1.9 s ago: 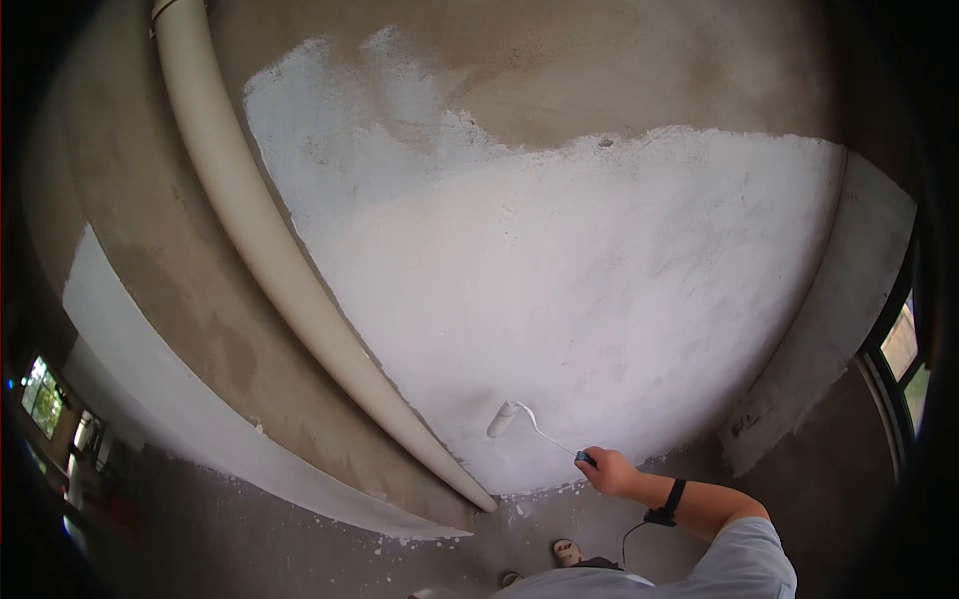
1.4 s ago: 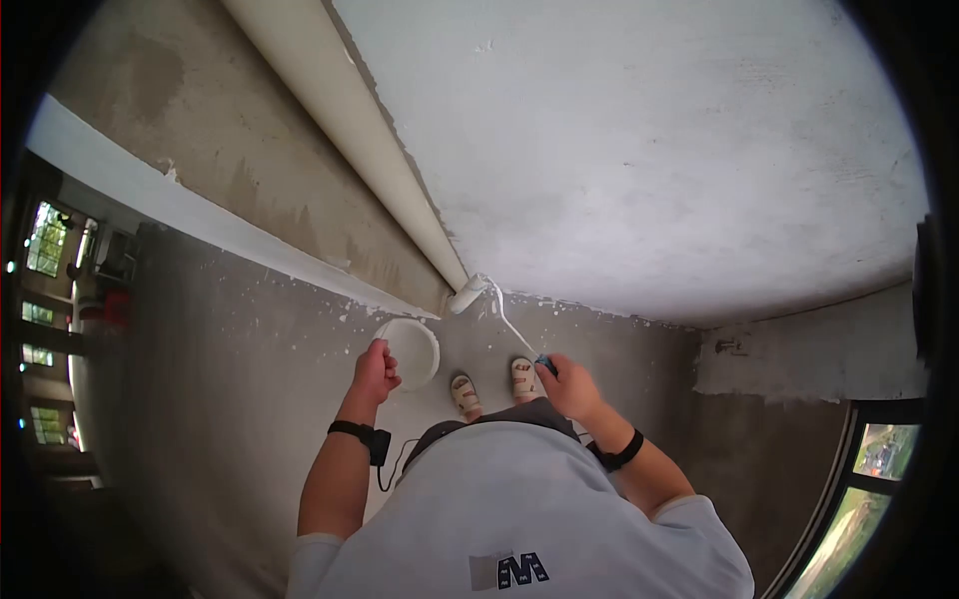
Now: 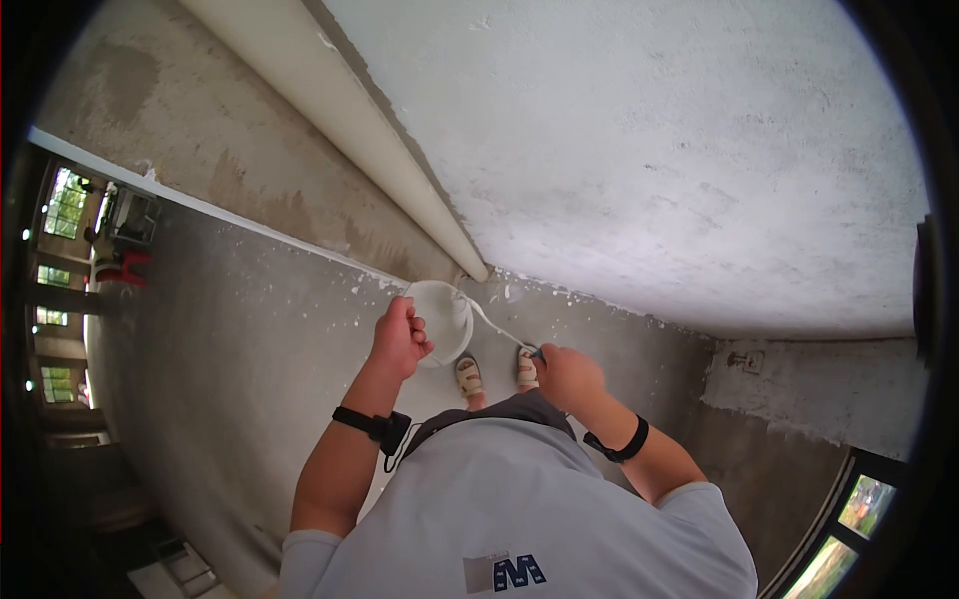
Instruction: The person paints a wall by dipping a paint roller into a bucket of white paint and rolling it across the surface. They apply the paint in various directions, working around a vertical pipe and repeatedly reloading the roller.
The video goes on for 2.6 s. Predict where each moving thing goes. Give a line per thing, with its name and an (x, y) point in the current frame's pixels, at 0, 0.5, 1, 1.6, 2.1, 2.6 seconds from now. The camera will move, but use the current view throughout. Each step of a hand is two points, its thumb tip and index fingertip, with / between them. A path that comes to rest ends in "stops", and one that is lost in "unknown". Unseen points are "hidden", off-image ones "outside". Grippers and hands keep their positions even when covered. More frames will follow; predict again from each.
paint roller with blue handle: (479, 311) (462, 310) (478, 308) (472, 307) (531, 306) (742, 56)
small white paint bucket: (435, 322) (447, 329) (441, 321) (468, 332) (478, 321) (445, 342)
left hand: (414, 301)/(416, 312) (419, 303)/(419, 319) (407, 293)/(410, 311) (430, 293)/(434, 315) (450, 280)/(452, 301) (428, 312)/(426, 324)
right hand: (541, 362)/(551, 363) (527, 351)/(529, 346) (540, 352)/(546, 348) (547, 342)/(546, 336) (595, 354)/(606, 352) (824, 299)/(830, 270)

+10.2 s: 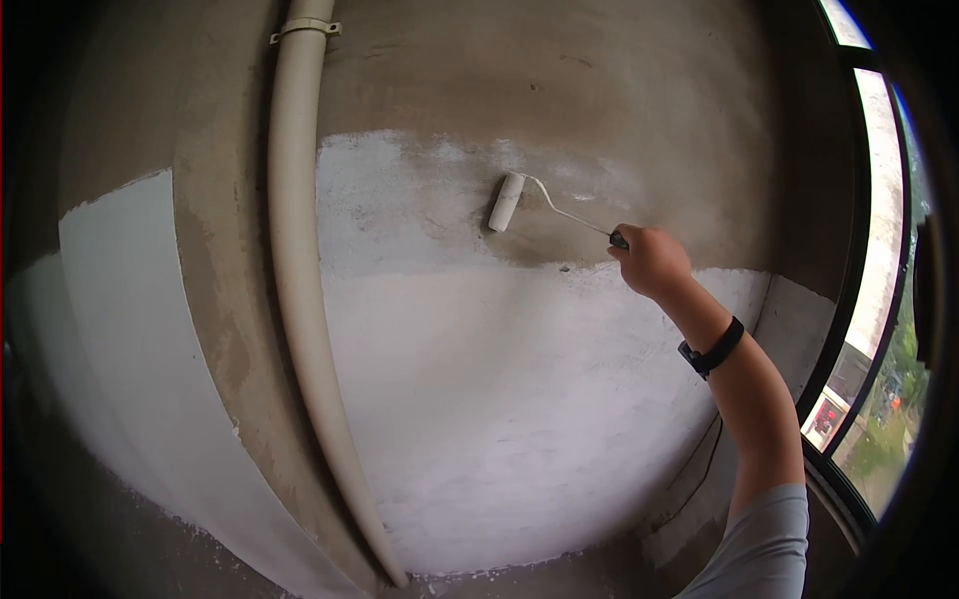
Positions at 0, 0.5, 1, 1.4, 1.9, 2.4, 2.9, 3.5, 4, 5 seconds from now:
paint roller with blue handle: hidden hidden (671, 327) (658, 409) (621, 480) (558, 541) (524, 562) (511, 567) (507, 561) (519, 558)
small white paint bucket: hidden hidden outside (457, 587) (494, 562) (507, 555) (508, 561) (507, 568) (498, 565) (506, 563)

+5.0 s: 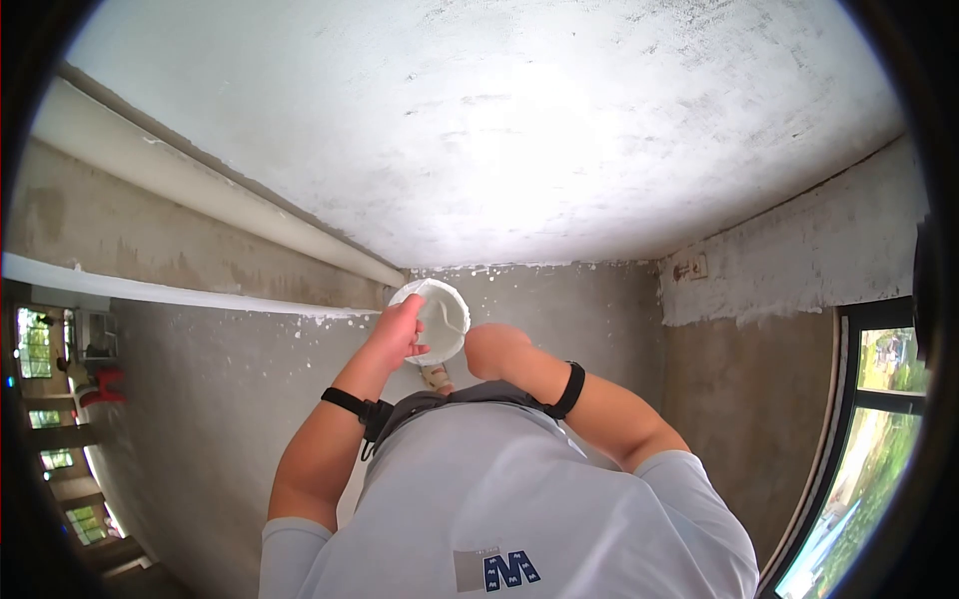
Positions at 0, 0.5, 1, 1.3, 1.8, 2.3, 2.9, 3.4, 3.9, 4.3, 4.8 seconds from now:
paint roller with blue handle: (445, 317) (439, 325) (432, 328) (432, 326) (432, 316) (416, 298) (407, 305) (406, 279) (388, 310) (403, 291) (393, 301)
small white paint bucket: (429, 320) (419, 330) (417, 333) (414, 334) (396, 326) (386, 327) (371, 321) (368, 325) (356, 326) stops
left hand: (424, 299)/(427, 314) (413, 301)/(418, 318) (410, 304)/(416, 320) (409, 305)/(418, 321) (389, 294)/(396, 310) (381, 288)/(388, 305) (370, 287)/(371, 306) (360, 288)/(364, 306) (346, 288)/(349, 308) stops
right hand: (489, 358)/(486, 360) (485, 361)/(484, 363) (475, 365)/(476, 366) (481, 365)/(478, 366) (494, 354)/(495, 345) (477, 346)/(482, 337) (464, 353)/(470, 343) (464, 342)/(467, 323) (454, 354)/(454, 337) (467, 344)/(467, 326) (457, 354)/(459, 338)

